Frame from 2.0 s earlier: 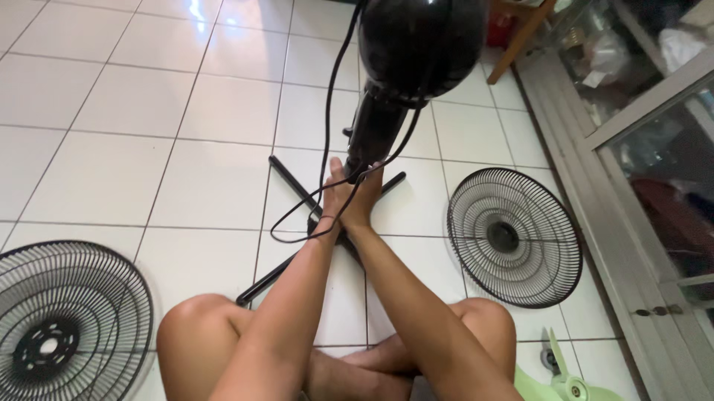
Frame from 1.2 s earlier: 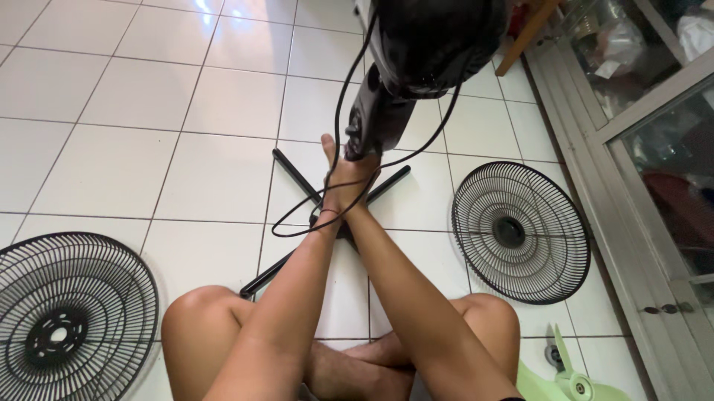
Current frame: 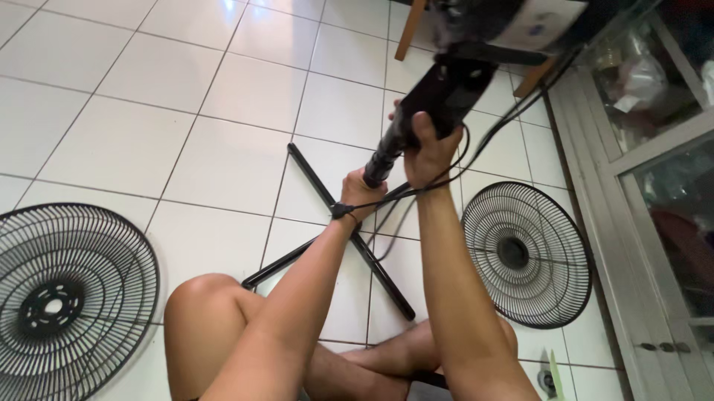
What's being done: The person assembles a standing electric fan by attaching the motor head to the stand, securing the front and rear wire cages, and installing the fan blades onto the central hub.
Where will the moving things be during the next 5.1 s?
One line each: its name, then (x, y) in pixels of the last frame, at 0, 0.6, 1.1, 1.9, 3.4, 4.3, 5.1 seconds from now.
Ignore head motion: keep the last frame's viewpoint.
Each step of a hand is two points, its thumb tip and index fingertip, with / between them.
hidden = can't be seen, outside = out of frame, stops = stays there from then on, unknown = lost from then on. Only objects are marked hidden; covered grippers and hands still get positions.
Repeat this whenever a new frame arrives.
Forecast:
black fan stand with motor head: (404, 131) (427, 95) (472, 46) (467, 55) (477, 62) (470, 61) (464, 61)
left hand: (385, 183)/(379, 180) (385, 182)/(381, 176) (387, 185)/(384, 177) (416, 187)/(390, 159) (402, 193)/(395, 169) (374, 177)/(390, 177) (388, 182)/(383, 174)
right hand: (418, 116)/(419, 95) (490, 44)/(472, 14) outside outside outside outside outside

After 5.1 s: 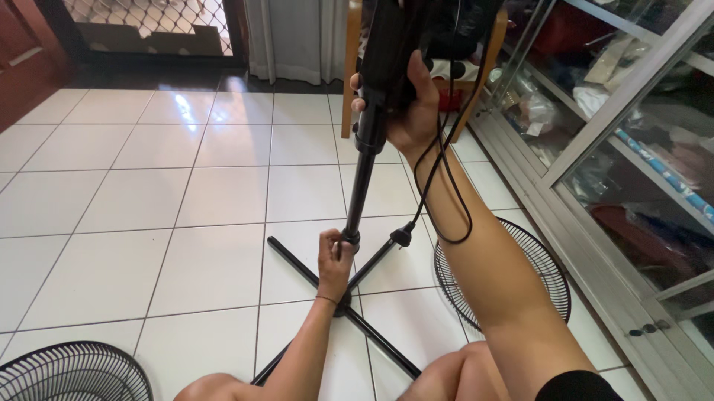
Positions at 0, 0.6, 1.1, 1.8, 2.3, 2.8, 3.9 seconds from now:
black fan stand with motor head: (370, 134) (371, 139) (371, 144) (369, 147) (373, 145) (369, 141) (344, 138)
left hand: (346, 240)/(342, 235) (334, 235)/(336, 225) (342, 241)/(337, 229) (371, 247)/(343, 235) (378, 239)/(353, 239) (366, 256)/(357, 249) (360, 222)/(344, 233)
right hand: (424, 54)/(372, 56) (422, 62)/(374, 61) (426, 68)/(375, 58) (423, 73)/(370, 73) (428, 72)/(371, 61) (424, 62)/(361, 51) (341, 350)/(352, 315)

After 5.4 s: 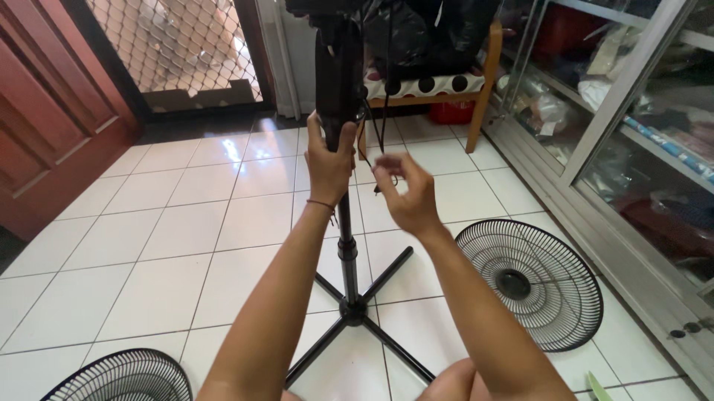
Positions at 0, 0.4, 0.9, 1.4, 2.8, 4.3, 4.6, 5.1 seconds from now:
left hand: (355, 122)/(333, 109) (352, 123)/(336, 112) (353, 126)/(333, 111) (350, 126)/(335, 115) (367, 165)/(349, 165) (356, 168)/(347, 185) (354, 168)/(347, 189) (357, 172)/(350, 191)
right hand: (378, 170)/(379, 162) (363, 112)/(359, 96) (360, 112)/(363, 108) (354, 109)/(360, 117) (327, 250)/(349, 237) (332, 255)/(332, 245) (322, 234)/(332, 228) (330, 236)/(337, 234)

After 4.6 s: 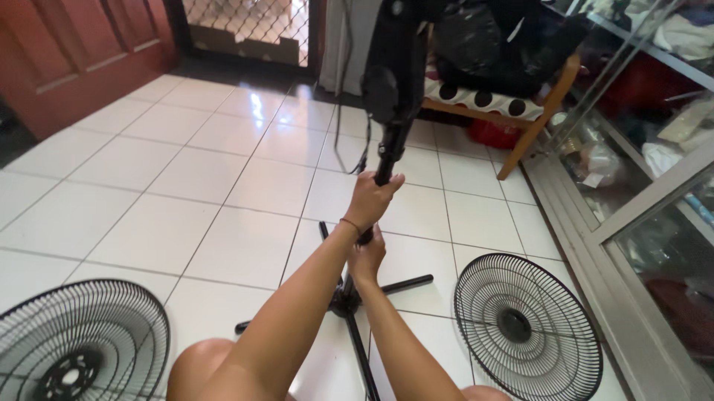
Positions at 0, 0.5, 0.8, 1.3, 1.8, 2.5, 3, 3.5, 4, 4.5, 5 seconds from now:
black fan stand with motor head: (392, 145) (400, 147) (386, 182) (384, 184) (380, 198) (372, 206) (375, 211) (374, 211) (371, 212) (366, 215) (357, 222)
left hand: (403, 178)/(389, 197) (404, 182)/(390, 199) (388, 207)/(380, 219) (390, 201)/(387, 214) (388, 212)/(385, 224) (393, 217)/(380, 227) (402, 239)/(389, 216) (389, 227)/(383, 232) (389, 227)/(384, 232) (385, 231)/(382, 223) (382, 242)/(369, 228)
right hand: (347, 233)/(358, 229) (353, 236)/(361, 236) (347, 243)/(355, 224) (345, 234)/(356, 228) (346, 239)/(355, 233) (357, 243)/(361, 238) (362, 242)/(364, 239) (370, 242)/(373, 236) (365, 248)/(377, 234) (365, 252)/(369, 233) (357, 374)/(374, 343)

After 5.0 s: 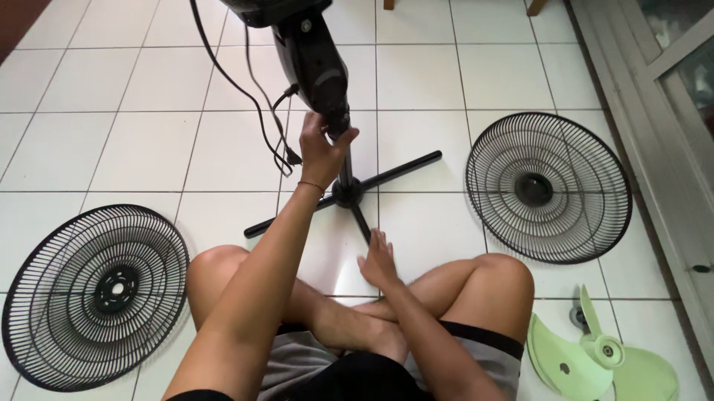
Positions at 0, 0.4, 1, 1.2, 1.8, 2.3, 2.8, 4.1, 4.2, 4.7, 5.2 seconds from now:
black fan stand with motor head: (332, 106) (335, 113) (355, 110) (363, 112) (367, 103) (367, 109) (366, 105) (358, 89) stops
left hand: (357, 129)/(339, 113) (367, 126)/(337, 116) (353, 139)/(344, 114) (378, 135)/(352, 112) (370, 131)/(352, 109) (375, 139)/(361, 113) (380, 139)/(362, 116) (381, 141)/(371, 137) (379, 136)/(370, 123) (384, 135)/(371, 136) (386, 134)/(371, 122)
right hand: (362, 257)/(375, 228) (370, 254)/(375, 226) (376, 253)/(380, 226) (378, 253)/(382, 225) (394, 248)/(392, 220) (394, 138)/(410, 94) (326, 62)/(368, 12) (325, 47)/(353, 4) (324, 46)/(353, 3) (329, 44)/(361, 12) (330, 45)/(362, 19)

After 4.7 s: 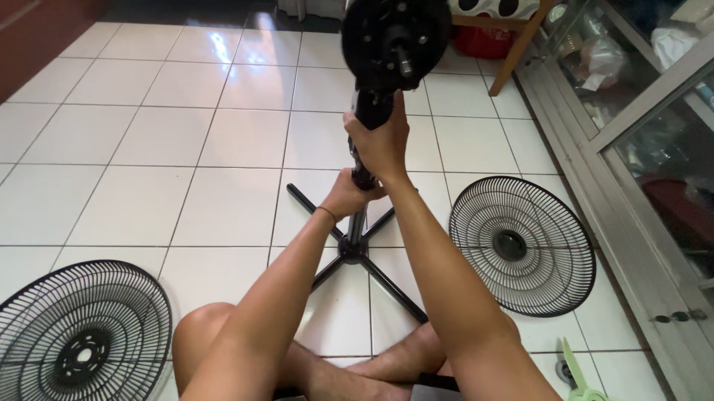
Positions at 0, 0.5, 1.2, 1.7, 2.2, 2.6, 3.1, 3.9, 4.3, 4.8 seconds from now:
black fan stand with motor head: (366, 150) (366, 151) (360, 157) (369, 160) (360, 161) (361, 164) (385, 156) stops
black rear wire cage with open hub: (84, 355) (84, 355) (84, 355) (84, 355) (84, 355) (84, 355) (84, 355) (54, 375) (45, 292) (23, 98)
left hand: (385, 189)/(373, 190) (386, 188)/(373, 178) (380, 190)/(370, 193) (383, 191)/(370, 192) (378, 188)/(371, 190) (383, 193)/(373, 190) (158, 300)/(167, 300) (137, 396)/(137, 395) (114, 377)/(92, 374) (86, 292)/(47, 264)
right hand: (346, 114)/(373, 91) (347, 115)/(374, 96) (340, 120)/(362, 100) (343, 117)/(366, 99) (347, 118)/(377, 96) (348, 116)/(382, 102) (379, 270)/(389, 261) (368, 299)/(372, 293) (373, 301)/(375, 295) (409, 267)/(408, 261)

